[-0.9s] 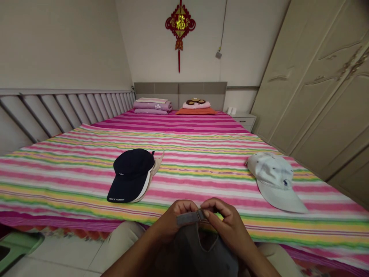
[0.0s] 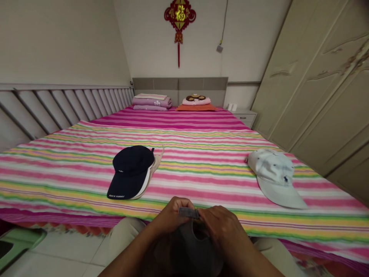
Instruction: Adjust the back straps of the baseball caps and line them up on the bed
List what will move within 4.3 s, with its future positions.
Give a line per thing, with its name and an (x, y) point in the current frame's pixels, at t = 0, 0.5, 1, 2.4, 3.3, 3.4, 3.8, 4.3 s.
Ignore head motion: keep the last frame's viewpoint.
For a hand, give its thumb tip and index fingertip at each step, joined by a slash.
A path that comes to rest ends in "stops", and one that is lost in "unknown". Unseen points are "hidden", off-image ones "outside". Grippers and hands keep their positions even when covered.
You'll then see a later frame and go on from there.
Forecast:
gray baseball cap: (194, 246) (199, 245) (195, 247) (197, 229) (201, 221) (200, 217) (165, 181) (131, 162)
left hand: (194, 220)/(192, 217) (197, 210)/(194, 215) (200, 211)/(193, 216) (179, 191)/(178, 195) (175, 230)/(181, 224) (173, 234)/(179, 228) (144, 176)/(143, 175) (111, 172)/(116, 167)
right hand: (204, 219)/(199, 221) (205, 207)/(200, 212) (208, 218)/(196, 208) (221, 191)/(224, 199) (216, 192)/(212, 187) (216, 188)/(212, 185) (219, 184)/(220, 185) (217, 198)/(217, 193)

